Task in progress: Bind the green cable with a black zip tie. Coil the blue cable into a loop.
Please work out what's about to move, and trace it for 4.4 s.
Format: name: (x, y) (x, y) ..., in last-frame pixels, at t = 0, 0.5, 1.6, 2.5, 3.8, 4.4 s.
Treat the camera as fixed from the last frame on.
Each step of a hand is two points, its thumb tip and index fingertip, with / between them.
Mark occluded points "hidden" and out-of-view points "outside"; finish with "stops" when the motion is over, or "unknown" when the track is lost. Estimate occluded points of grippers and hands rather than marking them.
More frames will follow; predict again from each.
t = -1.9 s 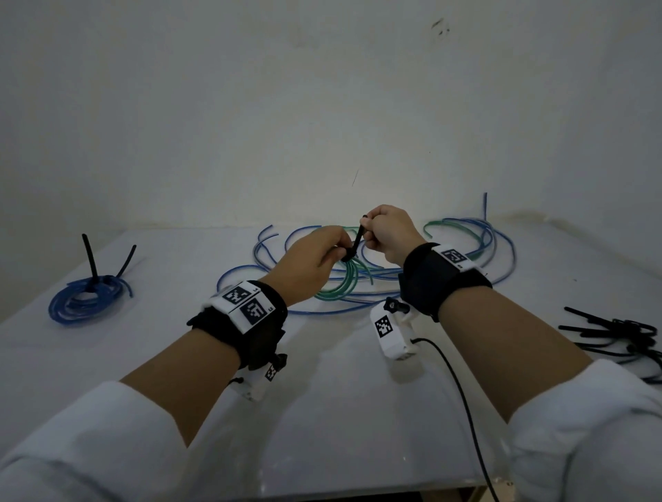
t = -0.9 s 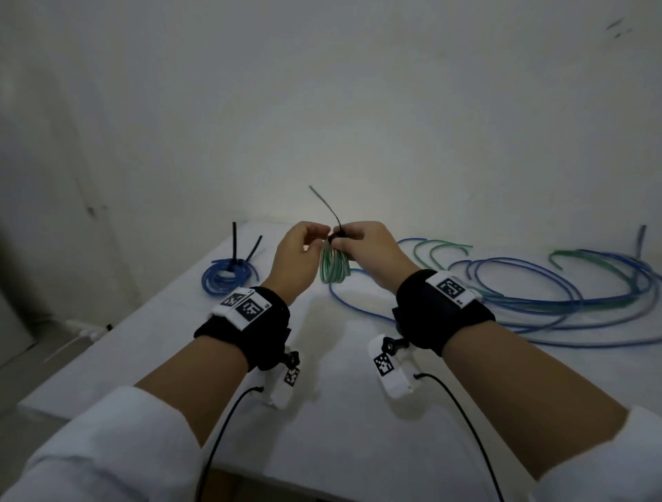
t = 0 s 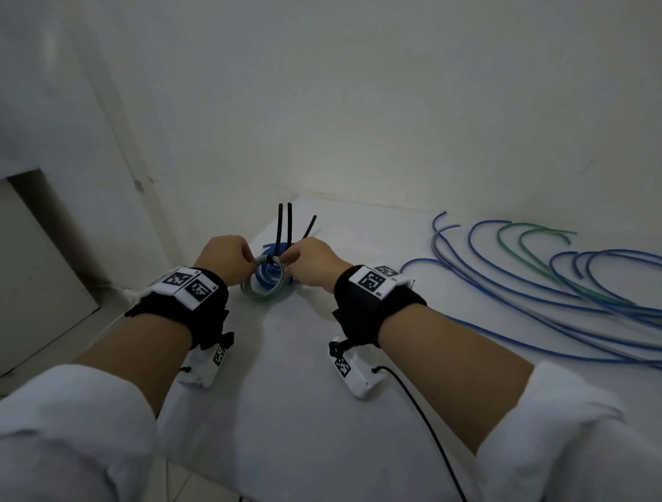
coiled green cable: (266, 283) hidden (300, 299) stops
black zip tie: (279, 230) hidden (319, 240) stops
blue cable: hidden hidden (571, 306) (620, 239) (604, 257) (635, 277)
left hand: (258, 262)/(249, 265) (346, 222)/(345, 219) (485, 290)/(484, 304) (571, 244)/(565, 255) (620, 255)/(599, 267) (632, 264)/(624, 297)
right hand: (291, 268)/(282, 268) (387, 242)/(380, 246) (660, 329)/(654, 315) outside/(650, 231) (649, 286)/(645, 275) outside/(651, 277)

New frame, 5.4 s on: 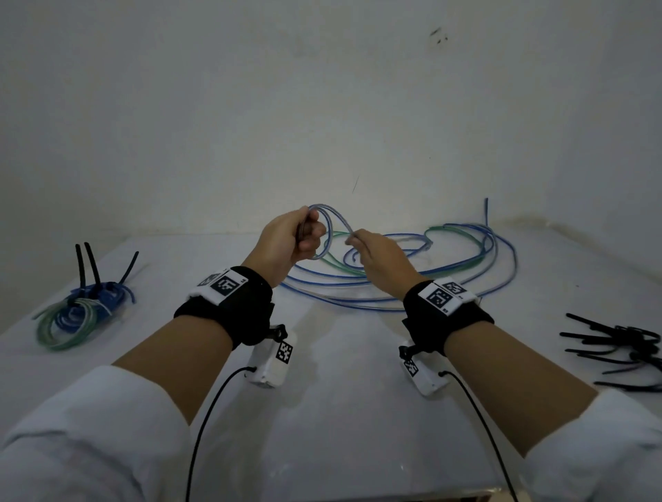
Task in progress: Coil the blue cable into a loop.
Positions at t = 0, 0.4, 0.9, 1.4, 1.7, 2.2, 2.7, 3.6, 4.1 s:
blue cable: (327, 228) (317, 216) (333, 258) (332, 254) (328, 255) (331, 256) (330, 263) (315, 243) (322, 252)
left hand: (305, 208)/(317, 219) (297, 203)/(312, 211) (326, 245)/(319, 259) (327, 239)/(330, 256) (317, 237)/(321, 249) (325, 244)/(328, 260) (326, 245)/(329, 264) (312, 225)/(315, 235) (323, 241)/(323, 250)
right hand: (353, 238)/(349, 245) (361, 264)/(353, 262) (356, 255)/(354, 258) (346, 252)/(345, 255) (347, 253)/(348, 256) (343, 261)/(346, 266) (339, 252)/(344, 254) (350, 257)/(343, 258) (341, 266)/(346, 270)

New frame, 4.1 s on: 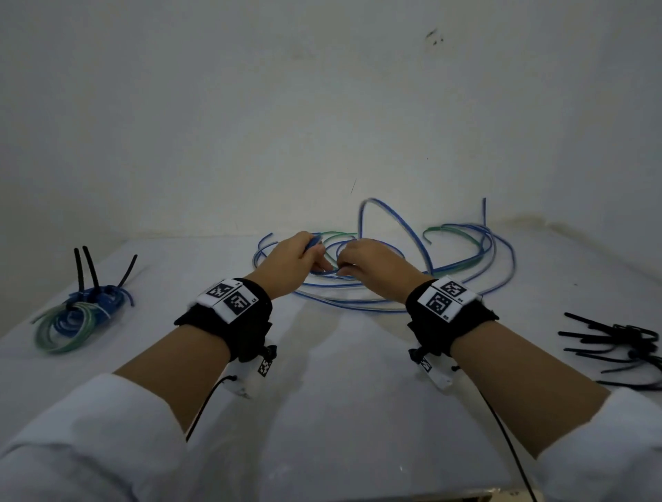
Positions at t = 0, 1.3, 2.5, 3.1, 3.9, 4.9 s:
blue cable: (321, 254) (324, 261) (327, 234) (323, 247) (328, 251) (338, 256)
left hand: (321, 242)/(322, 252) (324, 240)/(329, 262) (324, 217)/(338, 219) (325, 239)/(317, 250) (322, 243)/(330, 252) (338, 235)/(345, 250)
right hand: (339, 268)/(345, 272) (337, 246)/(345, 251) (351, 253)/(343, 242) (362, 264)/(348, 259) (347, 248)/(340, 242) (361, 240)/(347, 232)

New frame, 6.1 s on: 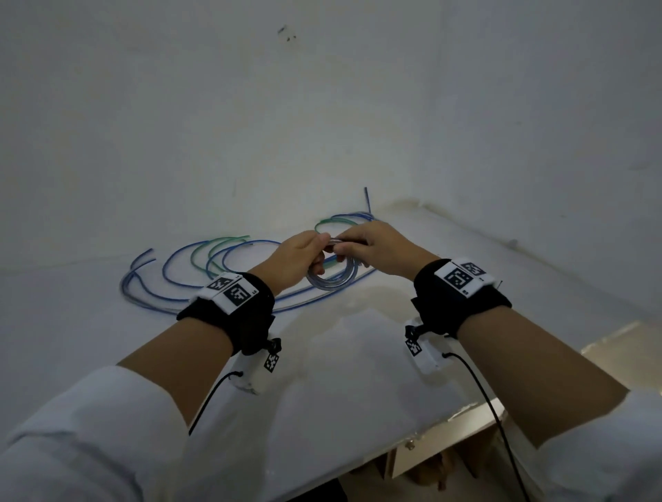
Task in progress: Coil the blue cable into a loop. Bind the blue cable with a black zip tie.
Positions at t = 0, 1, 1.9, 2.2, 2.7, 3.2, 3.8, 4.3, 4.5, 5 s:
blue cable: (333, 266) (400, 267) (335, 252) (284, 252) (220, 274) (202, 270) (190, 268) (191, 271) stops
black zip tie: hidden (483, 309) (375, 218) (304, 226) (228, 224) (206, 217) (198, 239) (187, 241) (188, 242) (189, 247)
left hand: (326, 233)/(328, 253) (388, 235)/(392, 253) (320, 221)/(327, 239) (268, 219)/(273, 238) (201, 243)/(212, 257) (182, 242)/(198, 241) (168, 239)/(183, 232) (172, 239)/(182, 232) (175, 240)/(184, 233) (181, 248)/(190, 243)
right hand: (335, 245)/(338, 256) (502, 323)/(483, 320) (375, 241)/(373, 244) (300, 252)/(296, 248) (229, 246)/(223, 240) (214, 225)/(209, 231) (210, 226)/(201, 222) (202, 238)/(190, 251) (204, 240)/(191, 252) (204, 235)/(201, 246)

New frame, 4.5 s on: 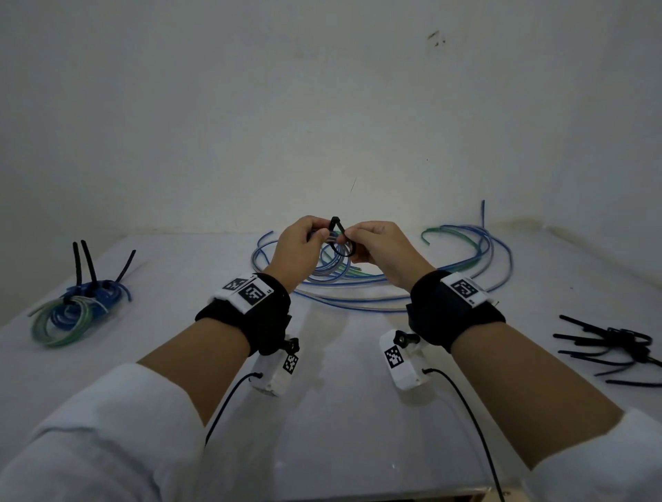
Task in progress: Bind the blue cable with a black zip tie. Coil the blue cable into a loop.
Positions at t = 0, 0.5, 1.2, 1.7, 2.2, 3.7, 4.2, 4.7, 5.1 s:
blue cable: (329, 259) (329, 261) (320, 270) (322, 286) (264, 264) (41, 341) (44, 341) stops
black zip tie: (342, 232) (343, 236) (341, 242) (342, 245) (271, 210) (61, 282) stops
left hand: (321, 228)/(328, 223) (327, 236)/(334, 233) (320, 246)/(334, 241) (323, 248)/(332, 250) (256, 229)/(264, 225) (40, 318)/(33, 317) (185, 226)/(185, 221) (317, 279)/(318, 276) (311, 290)/(313, 282)
right hand: (347, 232)/(338, 242) (347, 228)/(344, 237) (347, 229)/(351, 227) (352, 229)/(352, 226) (278, 223)/(280, 250) (82, 314)/(77, 314) (233, 262)/(230, 265) (356, 311)/(360, 302) (371, 294)/(371, 291)

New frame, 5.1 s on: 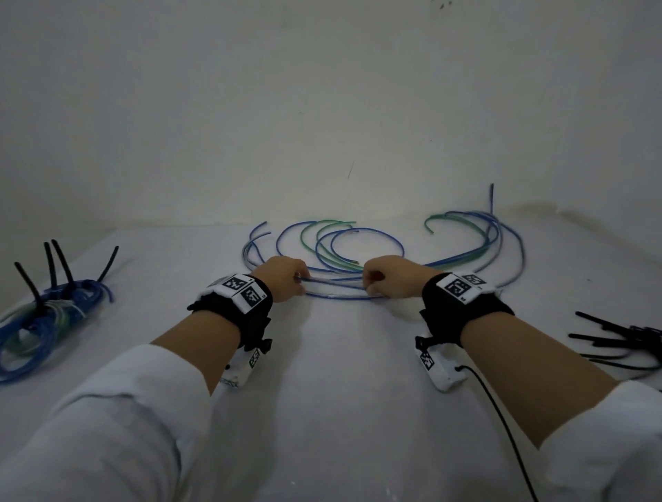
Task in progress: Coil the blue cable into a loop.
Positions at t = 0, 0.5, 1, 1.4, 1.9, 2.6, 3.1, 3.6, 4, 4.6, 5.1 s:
blue cable: (333, 281) (326, 233) (334, 193) (321, 209) (301, 230) (314, 247) (306, 258) (312, 227) (295, 217) (311, 256) (311, 243)
left hand: (304, 287)/(306, 278) (296, 242)/(305, 241) (281, 230)/(284, 234) (293, 218)/(307, 198) (298, 217)/(309, 221) (308, 240)/(316, 258) (304, 234)/(306, 257) (295, 206)/(304, 221) (286, 198)/(297, 204) (296, 240)/(298, 255) (294, 227)/(300, 242)
right hand: (369, 291)/(368, 288) (352, 229)/(346, 229) (391, 221)/(380, 215) (375, 249)/(364, 245) (329, 258)/(328, 257) (318, 238)/(323, 240) (328, 239)/(326, 237) (357, 253)/(346, 242) (344, 262)/(341, 254) (336, 244)/(332, 240) (330, 246)/(329, 240)

